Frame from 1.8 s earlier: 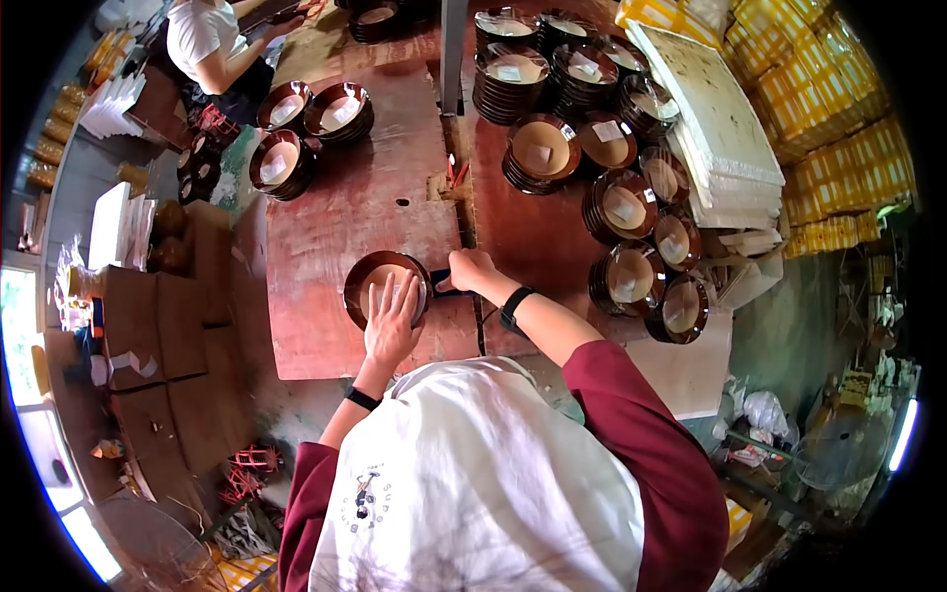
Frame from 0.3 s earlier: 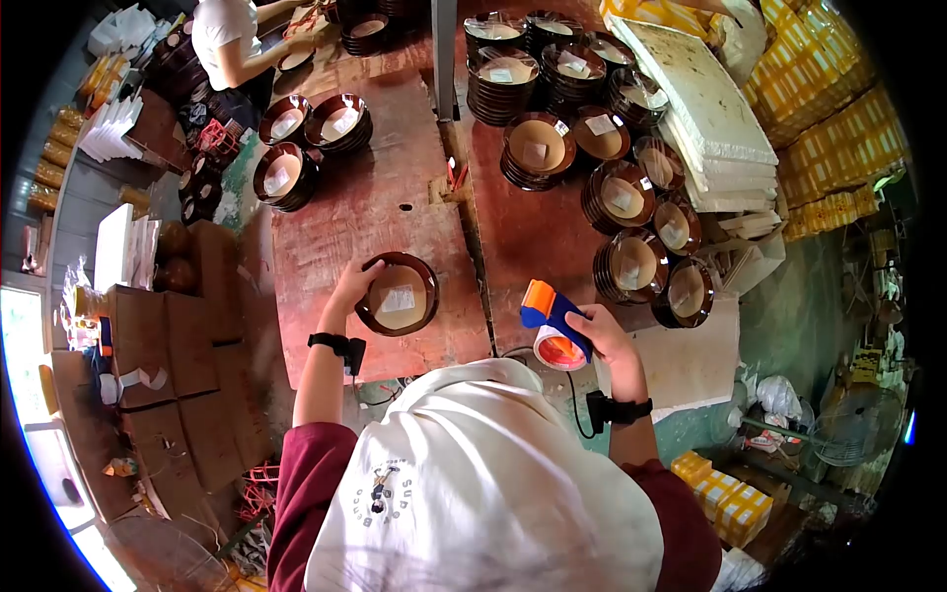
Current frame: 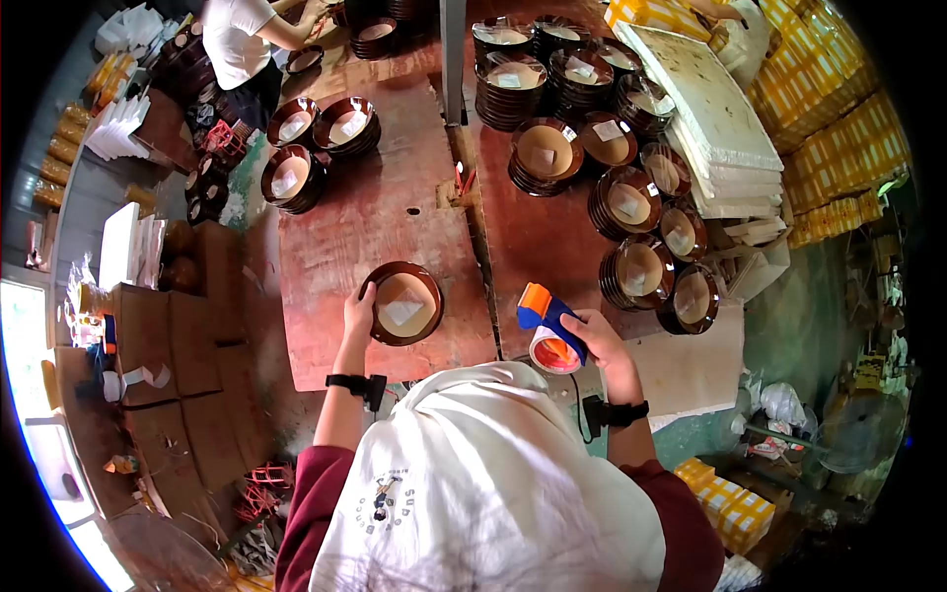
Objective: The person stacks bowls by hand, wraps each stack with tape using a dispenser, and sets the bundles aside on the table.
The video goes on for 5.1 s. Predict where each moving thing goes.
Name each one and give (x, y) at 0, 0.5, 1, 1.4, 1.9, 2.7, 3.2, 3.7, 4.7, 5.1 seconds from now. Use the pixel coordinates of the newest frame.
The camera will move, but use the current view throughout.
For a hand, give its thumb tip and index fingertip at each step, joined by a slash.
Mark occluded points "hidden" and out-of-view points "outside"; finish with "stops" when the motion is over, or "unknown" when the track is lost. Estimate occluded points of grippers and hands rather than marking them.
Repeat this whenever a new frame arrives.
blue and orange tape dispenser: (552, 327) (561, 316) (567, 327) (574, 341) (560, 326) (505, 307) (467, 313) (364, 322) (377, 258) (378, 264)
left hand: (372, 281)/(376, 282) (454, 286)/(434, 283) (441, 279)/(437, 281) (419, 260)/(405, 262) (389, 278)/(391, 279) (397, 314)/(383, 309) (383, 295)/(377, 284) (316, 325)/(341, 329) (313, 313)/(314, 315) (343, 303)/(344, 308)
right hand: (564, 316)/(555, 331) (575, 303)/(563, 321) (580, 316)/(565, 330) (589, 332)/(573, 345) (579, 311)/(559, 329) (521, 287)/(519, 310) (472, 303)/(479, 317) (364, 330)/(383, 315) (367, 260)/(400, 246) (365, 271)/(406, 254)

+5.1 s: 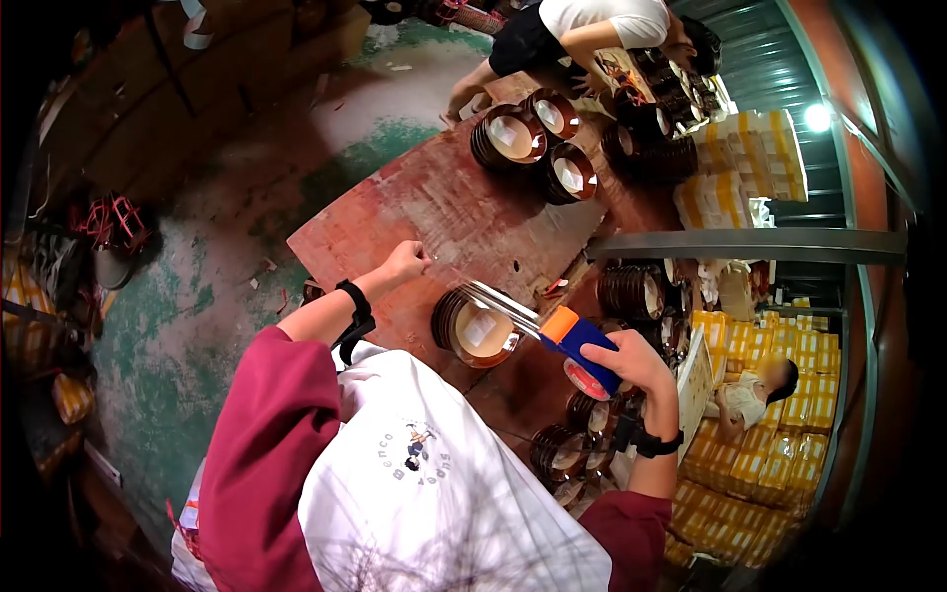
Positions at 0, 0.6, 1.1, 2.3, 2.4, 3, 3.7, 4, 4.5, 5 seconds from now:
blue and orange tape dispenser: (582, 349) (593, 371) (611, 373) (618, 374) (619, 375) (616, 378) (613, 381) (596, 396) (569, 395) (557, 393)
stack of brown glazed bowls: (475, 326) (475, 326) (475, 326) (475, 326) (475, 326) (475, 326) (475, 326) (497, 333) (490, 325) (496, 330)
left hand: (427, 259)/(424, 263) (402, 251)/(400, 253) (410, 267)/(410, 267) (436, 296)/(424, 296) (436, 296)/(421, 296) (438, 283)/(432, 290) (446, 271)/(432, 279) (510, 355)/(528, 306) (489, 373)/(533, 337) (481, 370)/(521, 341)
right hand: (584, 350)/(594, 363) (597, 377)/(604, 382) (619, 373)/(617, 383) (627, 376)/(618, 380) (628, 374)/(618, 379) (626, 379)/(617, 385) (623, 380)/(612, 387) (609, 387)/(605, 402) (578, 388)/(578, 402) (565, 389)/(567, 403)

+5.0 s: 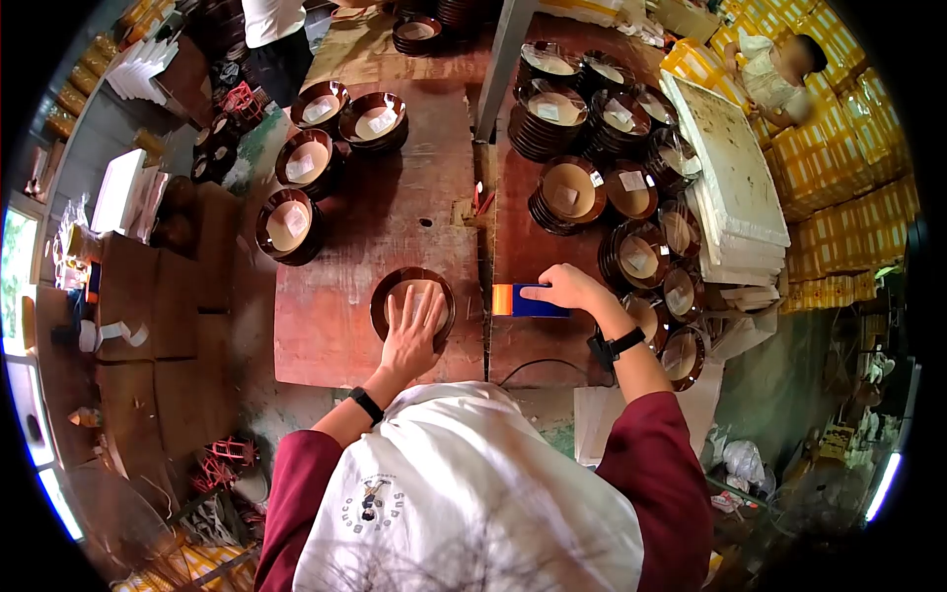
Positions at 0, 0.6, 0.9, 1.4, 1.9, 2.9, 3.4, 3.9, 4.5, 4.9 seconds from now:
blue and orange tape dispenser: (527, 300) (511, 295) (490, 277) (485, 333) (481, 320) (446, 339) (425, 333) (444, 343) (494, 356) (500, 357)
stack of brown glazed bowls: (413, 306) (413, 270) (417, 252) (422, 242) (423, 238) (429, 247) (431, 247) (427, 246) (424, 241) (414, 233)
left hand: (440, 345)/(439, 295) (430, 290)/(438, 250) (433, 241)/(426, 225) (411, 207)/(387, 199) (456, 252)/(460, 226) (449, 213)/(426, 208) (450, 212)/(431, 205) (441, 224)/(443, 214) (419, 281)/(453, 235) (409, 218)/(417, 189)
right hand: (524, 293)/(555, 296) (517, 273)/(517, 300) (507, 255)/(495, 269) (513, 324)/(499, 333) (507, 318)/(495, 329) (466, 318)/(445, 324) (426, 311)/(419, 323) (439, 313)/(435, 333) (511, 334)/(493, 346) (517, 335)/(495, 344)

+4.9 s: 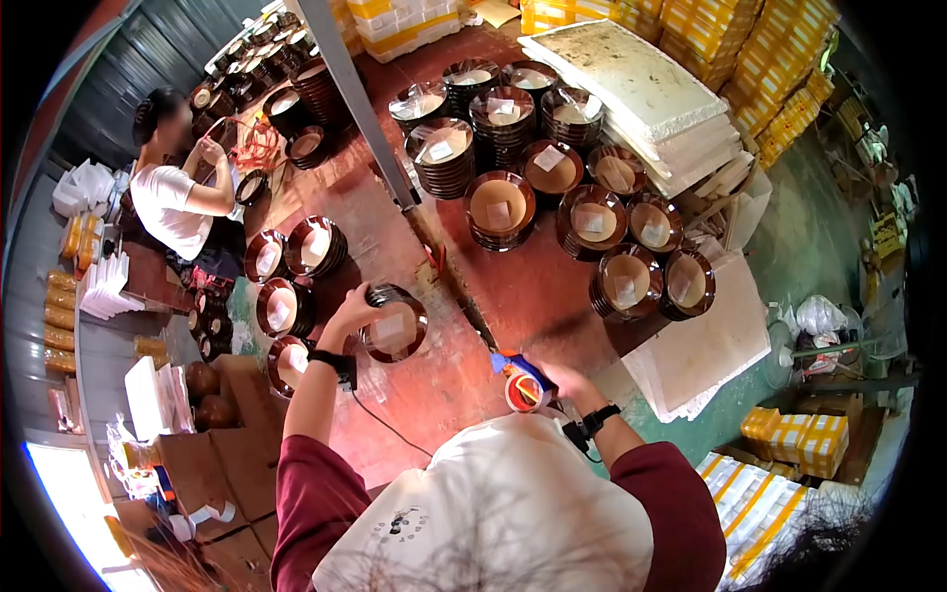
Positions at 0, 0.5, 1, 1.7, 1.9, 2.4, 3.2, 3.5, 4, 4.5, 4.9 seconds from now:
blue and orange tape dispenser: (522, 380) (524, 374) (525, 377) (535, 377) (534, 378) (530, 374) (340, 399) (336, 400) (446, 412) (479, 405) (505, 383)
stack of brown glazed bowls: (389, 323) (375, 317) (416, 338) (539, 271) (544, 267) stops
stack of brown glazed bowls: (293, 366) (293, 366) (293, 366) (293, 366) (293, 366) (293, 366) (294, 367) (297, 367) (396, 365) (420, 365) (419, 369)
left hand: (379, 313)/(373, 285) (355, 325)/(344, 312) (394, 363)/(399, 344) (515, 286)/(508, 277) (519, 282)/(510, 274) (447, 309)/(456, 307) (259, 370)/(272, 361) (268, 374)/(276, 363) (364, 377)/(366, 351) (382, 351)/(377, 332) (420, 330)/(421, 332)
right hand: (526, 354)/(513, 372) (530, 348)/(516, 365) (530, 352)/(519, 369) (544, 355)/(530, 364) (542, 356)/(529, 366) (534, 349)/(523, 363) (313, 394)/(326, 382) (313, 397)/(322, 381) (425, 408)/(427, 394) (465, 405)/(453, 389) (494, 374)/(484, 355)

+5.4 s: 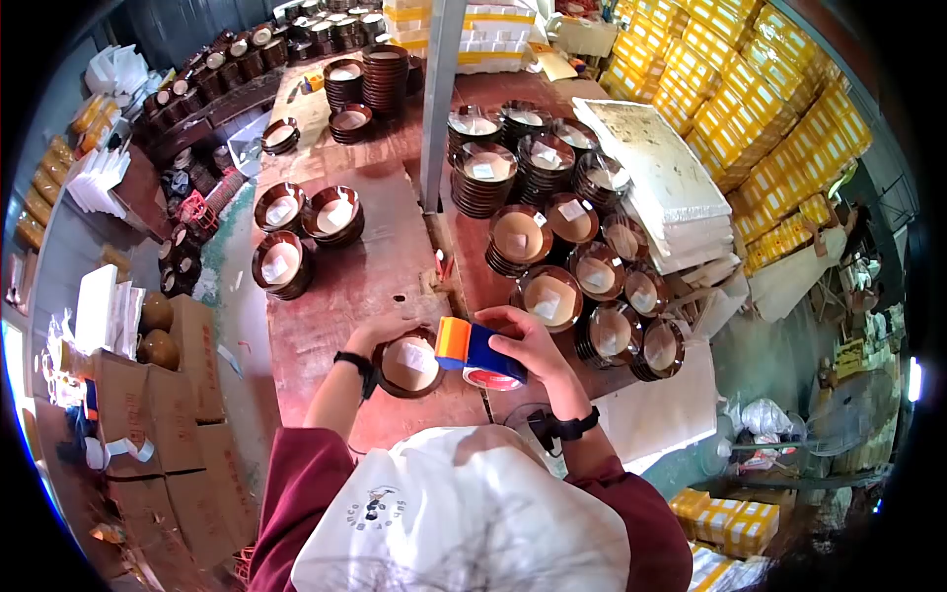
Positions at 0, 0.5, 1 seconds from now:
blue and orange tape dispenser: (481, 352) (431, 359) (383, 350)
left hand: (416, 320)/(419, 326) (368, 340)/(397, 355) (335, 344)/(339, 351)
right hand: (489, 343)/(481, 316) (439, 353)/(431, 321) (385, 351)/(389, 327)

